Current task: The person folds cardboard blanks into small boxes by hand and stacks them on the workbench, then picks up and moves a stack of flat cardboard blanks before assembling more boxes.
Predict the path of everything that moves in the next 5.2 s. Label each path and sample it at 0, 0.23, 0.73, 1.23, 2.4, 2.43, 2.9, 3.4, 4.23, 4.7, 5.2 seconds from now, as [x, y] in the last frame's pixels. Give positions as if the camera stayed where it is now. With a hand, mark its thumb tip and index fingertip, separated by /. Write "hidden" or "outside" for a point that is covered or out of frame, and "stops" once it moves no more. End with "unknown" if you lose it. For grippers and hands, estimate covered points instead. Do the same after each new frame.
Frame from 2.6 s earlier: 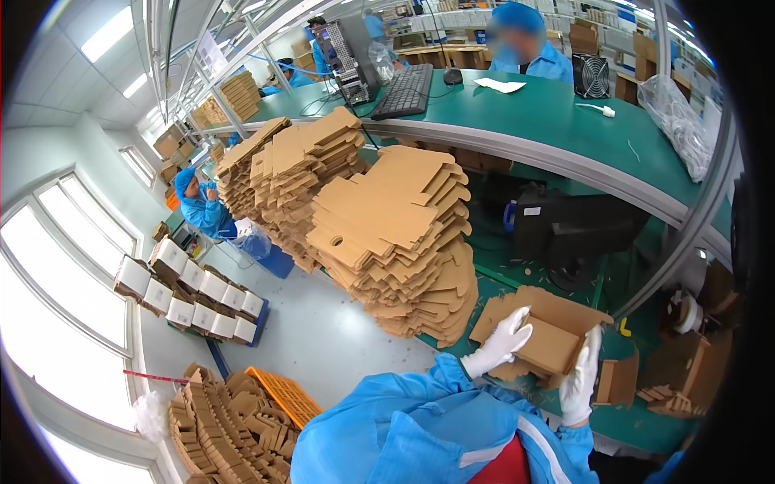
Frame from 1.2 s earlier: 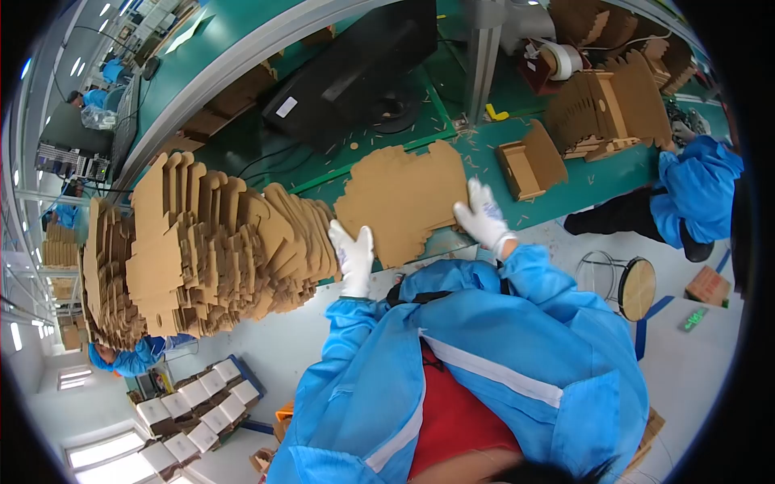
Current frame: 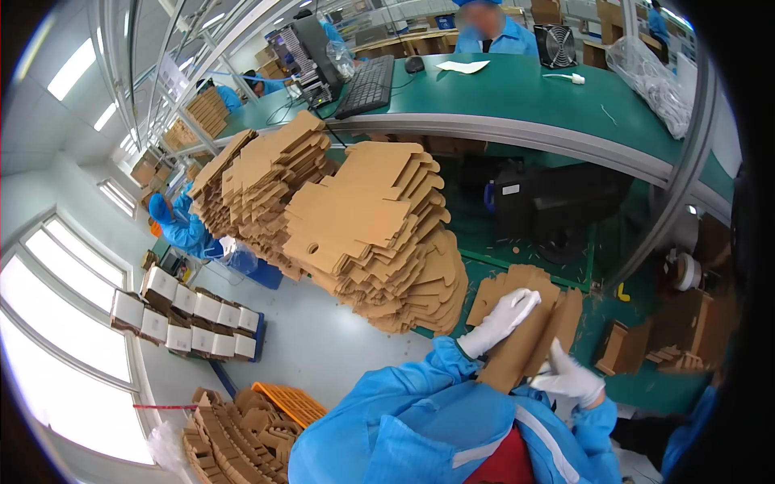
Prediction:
small brown cardboard box: [533, 336] [526, 343] [535, 333] [531, 347] [540, 347] [538, 347] [589, 324] [633, 331] stops
small brown cardboard box: [499, 294] [499, 294] [499, 294] [499, 294] [499, 294] [499, 294] [499, 294] [530, 315] [534, 323] [529, 345] [534, 317]
left hand: [533, 296]/[537, 301] [538, 306]/[544, 300] [523, 277]/[527, 294] [513, 336]/[515, 323] [526, 327]/[530, 308] [525, 329]/[529, 310] [533, 309]/[529, 296] [489, 317]/[474, 297] [532, 338]/[531, 320] [538, 303]/[533, 306] [507, 277]/[507, 267]
right hand: [540, 369]/[546, 323] [558, 326]/[558, 301] [540, 348]/[550, 324] [559, 346]/[556, 317] [551, 352]/[561, 333] [549, 354]/[557, 337] [579, 363]/[583, 350] [595, 339]/[609, 327] [539, 339]/[553, 307] [538, 360]/[549, 317] [531, 358]/[536, 352]

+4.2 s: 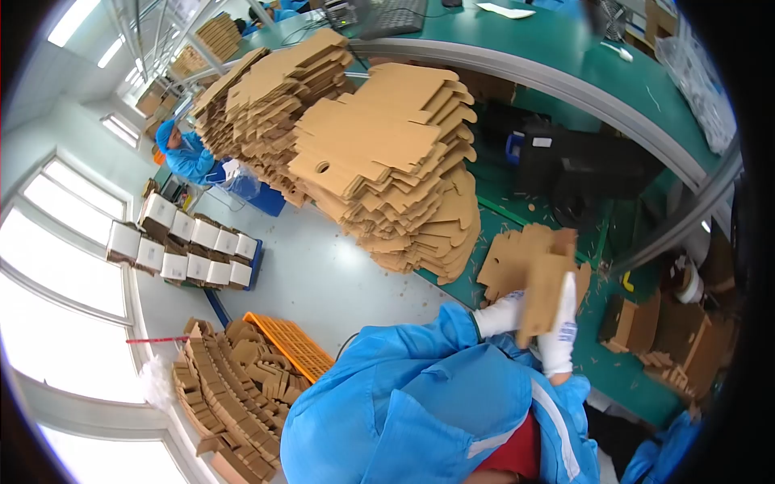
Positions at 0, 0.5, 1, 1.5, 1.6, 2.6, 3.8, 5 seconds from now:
small brown cardboard box: [545, 288] [544, 308] [552, 278] [530, 313] [542, 312] [553, 292] [636, 320] [636, 320]
small brown cardboard box: [509, 260] [509, 260] [509, 260] [509, 260] [509, 260] [509, 260] [566, 280] [552, 305]
left hand: [539, 303]/[540, 284] [557, 267]/[550, 270] [530, 232]/[530, 222] [525, 304]/[534, 292] [521, 295]/[527, 280] [532, 281]/[538, 256] [500, 277]/[487, 254] [551, 265]/[549, 262]
right hand: [548, 306]/[569, 276] [549, 329]/[565, 285] [537, 325]/[542, 320] [551, 331]/[543, 304] [561, 318]/[563, 291] [571, 308]/[575, 291] [583, 316]/[600, 306] [540, 348]/[558, 297]

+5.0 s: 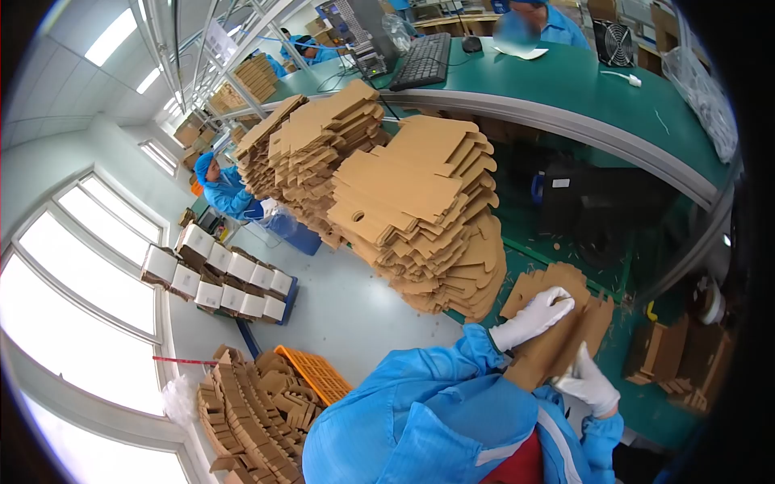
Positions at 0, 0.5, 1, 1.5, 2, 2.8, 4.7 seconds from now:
small brown cardboard box: [559, 339] [565, 319] [561, 349] [572, 305] [575, 323] [582, 321] [665, 347]
small brown cardboard box: [533, 288] [533, 288] [533, 288] [533, 288] [533, 288] [533, 288] [546, 323]
left hand: [569, 302]/[568, 299] [551, 273]/[548, 247] [552, 337]/[559, 323] [545, 293]/[542, 280] [552, 318]/[548, 297] [563, 317]/[568, 294] [532, 348]/[540, 332]
right hand: [557, 382]/[576, 332] [567, 351]/[567, 338] [583, 354]/[582, 331] [597, 353]/[605, 336] [604, 340]/[622, 316] [570, 370]/[572, 358] [569, 358]/[587, 319]

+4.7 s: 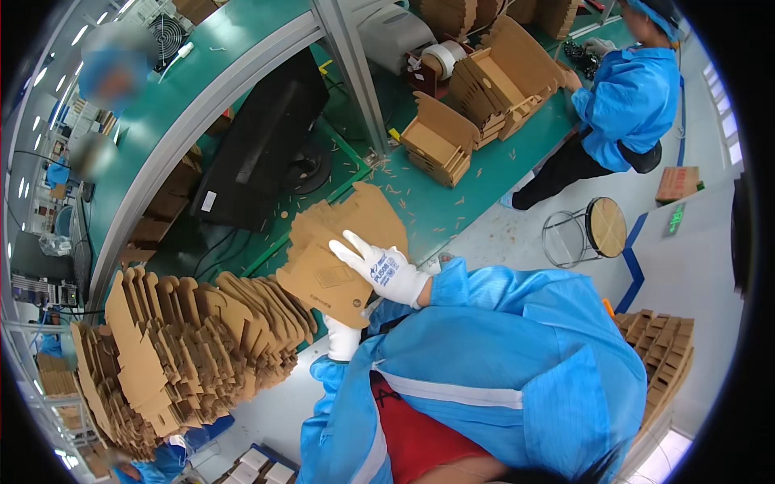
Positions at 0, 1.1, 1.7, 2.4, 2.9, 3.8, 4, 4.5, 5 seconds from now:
small brown cardboard box: [329, 278] [339, 263] [358, 266] [347, 243] [356, 259] [387, 240] [345, 246] [443, 114] [441, 133]
small brown cardboard box: [363, 215] [363, 215] [363, 215] [363, 215] [363, 215] [363, 215] [363, 215] [363, 215] [339, 252]
left hand: [352, 298]/[340, 283] [276, 258]/[305, 253] [331, 281]/[327, 268] [324, 264]/[316, 249] [329, 274]/[316, 251] [346, 265]/[331, 237] [317, 265]/[301, 244] [305, 276]/[289, 267] [325, 283]/[288, 286]
right hand: [374, 270]/[339, 240] [369, 277]/[351, 232] [375, 252]/[351, 221] [379, 226]/[369, 188] [381, 257]/[385, 231] [383, 242]/[386, 240] [376, 251]/[375, 226] [438, 157]/[435, 149] [385, 251]/[397, 217]

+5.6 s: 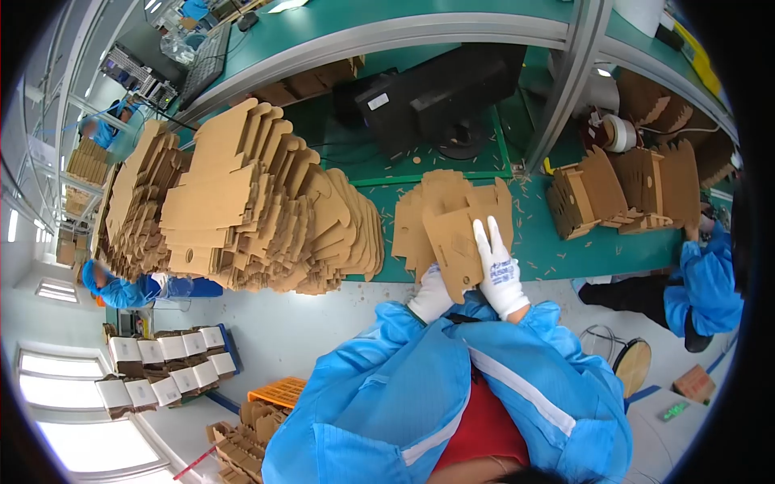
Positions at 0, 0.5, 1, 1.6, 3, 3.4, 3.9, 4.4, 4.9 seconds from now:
small brown cardboard box: [460, 248] [455, 287] [460, 259] [463, 266] [477, 220] [610, 181] [586, 195] stops
small brown cardboard box: [430, 203] [430, 203] [430, 203] [430, 203] [430, 203] [430, 203] [451, 229] [476, 235] [489, 237]
left hand: [467, 278]/[463, 255] [461, 224]/[468, 224] [407, 202]/[435, 217] [447, 252]/[445, 218] [443, 221]/[435, 201] [417, 222]/[404, 202] [426, 241]/[397, 217] [460, 259]/[460, 242] [438, 210]/[441, 215]
right hand: [489, 268]/[480, 222] [490, 258]/[498, 213] [489, 273]/[485, 245] [500, 234]/[493, 201] [504, 271]/[516, 223] [586, 209]/[590, 197] [497, 257]/[522, 235] [475, 256]/[475, 218] [471, 260]/[473, 212]

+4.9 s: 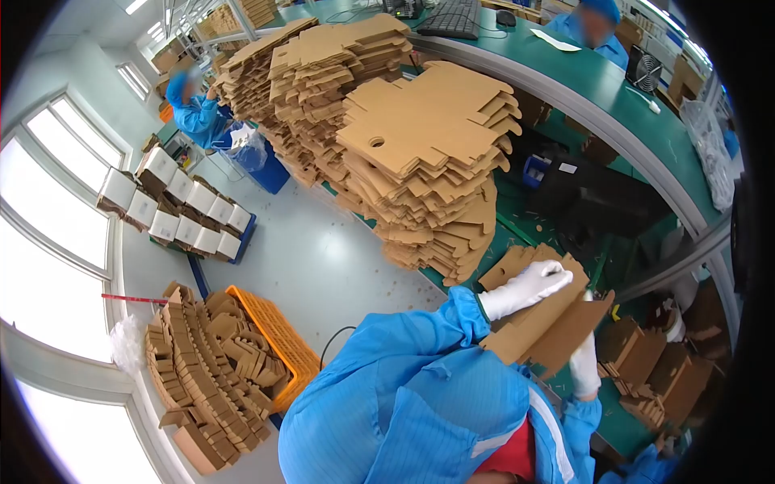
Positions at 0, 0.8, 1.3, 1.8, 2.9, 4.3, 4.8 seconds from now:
small brown cardboard box: [547, 327] [546, 332] [548, 280] [560, 291] [655, 356] [640, 341] [640, 341]
small brown cardboard box: [515, 264] [515, 264] [515, 264] [515, 264] [515, 264] [555, 309] [548, 316]
left hand: [567, 277]/[561, 282] [529, 318]/[545, 288] [524, 262]/[520, 244] [536, 280]/[533, 261] [530, 268]/[529, 248] [569, 276]/[565, 261] [554, 268]/[556, 244]
right hand: [565, 328]/[582, 297] [563, 340]/[560, 315] [575, 325]/[586, 301] [599, 316]/[610, 287] [631, 357]/[641, 351] [537, 340]/[552, 321] [577, 305]/[575, 284]

